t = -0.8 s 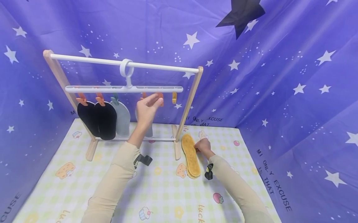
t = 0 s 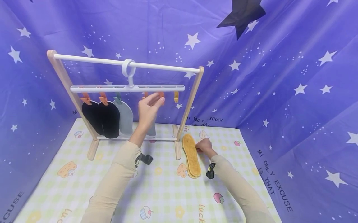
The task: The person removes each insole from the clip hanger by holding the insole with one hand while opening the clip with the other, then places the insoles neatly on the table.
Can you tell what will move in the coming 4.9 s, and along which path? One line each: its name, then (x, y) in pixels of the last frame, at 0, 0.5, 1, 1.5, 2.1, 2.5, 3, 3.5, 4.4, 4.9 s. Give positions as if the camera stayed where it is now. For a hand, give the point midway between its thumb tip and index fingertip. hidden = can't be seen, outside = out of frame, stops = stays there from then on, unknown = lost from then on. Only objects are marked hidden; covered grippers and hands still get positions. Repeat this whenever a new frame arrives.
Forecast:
yellow insole: (191, 155) (185, 165) stops
light blue insole: (152, 128) (152, 128) (152, 128) (152, 128) (152, 128) (143, 125) (144, 127) stops
left hand: (166, 96) (166, 96) (145, 96) (150, 96) stops
right hand: (201, 148) (199, 138) (196, 123) (179, 116) (165, 112) (162, 115) (161, 120) stops

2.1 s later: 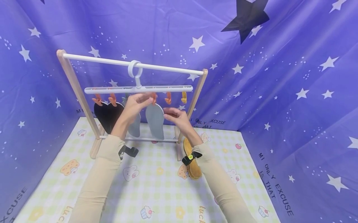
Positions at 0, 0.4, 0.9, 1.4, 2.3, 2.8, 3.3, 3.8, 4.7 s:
right hand: (168, 113) (165, 116) (164, 121) stops

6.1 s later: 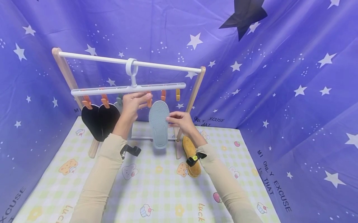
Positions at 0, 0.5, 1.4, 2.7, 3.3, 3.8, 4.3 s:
light blue insole: (159, 124) (167, 123) (189, 118) (195, 140) (193, 147) (192, 151) (192, 152)
right hand: (171, 118) (180, 117) (202, 112) (207, 131) (203, 137) (201, 140) (200, 142)

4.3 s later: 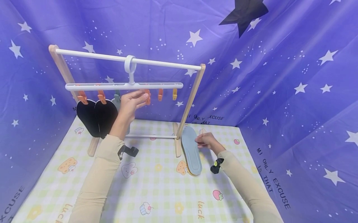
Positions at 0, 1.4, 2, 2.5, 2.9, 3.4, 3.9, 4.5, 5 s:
white clip hanger: (129, 86) (129, 86) (129, 86) (129, 86) (129, 86) (131, 85) (134, 85) stops
left hand: (150, 92) (151, 93) (151, 92) (152, 92) (152, 92) (153, 93) (154, 92) (143, 94) (121, 93)
right hand: (200, 140) (201, 143) (201, 145) (200, 145) (201, 145) (201, 145) (202, 142) (193, 128) (172, 115)

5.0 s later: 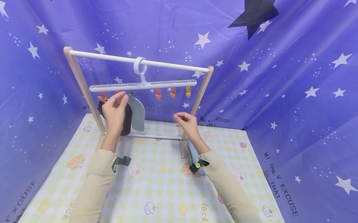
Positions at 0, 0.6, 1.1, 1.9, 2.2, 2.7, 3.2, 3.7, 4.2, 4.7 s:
light blue insole: (138, 115) (138, 115) (141, 118) (144, 121) (144, 120) (142, 120) stops
left hand: (130, 93) (136, 94) (136, 93) (138, 93) (139, 93) (137, 92) stops
right hand: (179, 116) (155, 111) (152, 113) (155, 113) (155, 113) (153, 113) stops

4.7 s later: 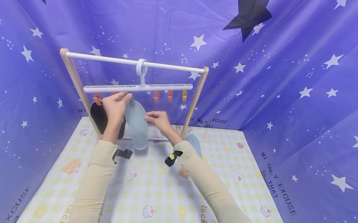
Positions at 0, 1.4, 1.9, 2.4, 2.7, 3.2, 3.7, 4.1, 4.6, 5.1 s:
light blue insole: (138, 124) (147, 125) (157, 125) (170, 126) (178, 126) (190, 126) (198, 132) (199, 140) (197, 145) (197, 151)
right hand: (149, 116) (159, 117) (170, 117) (183, 119) (191, 119) (203, 119) (211, 125) (210, 131) (207, 135) (207, 141)

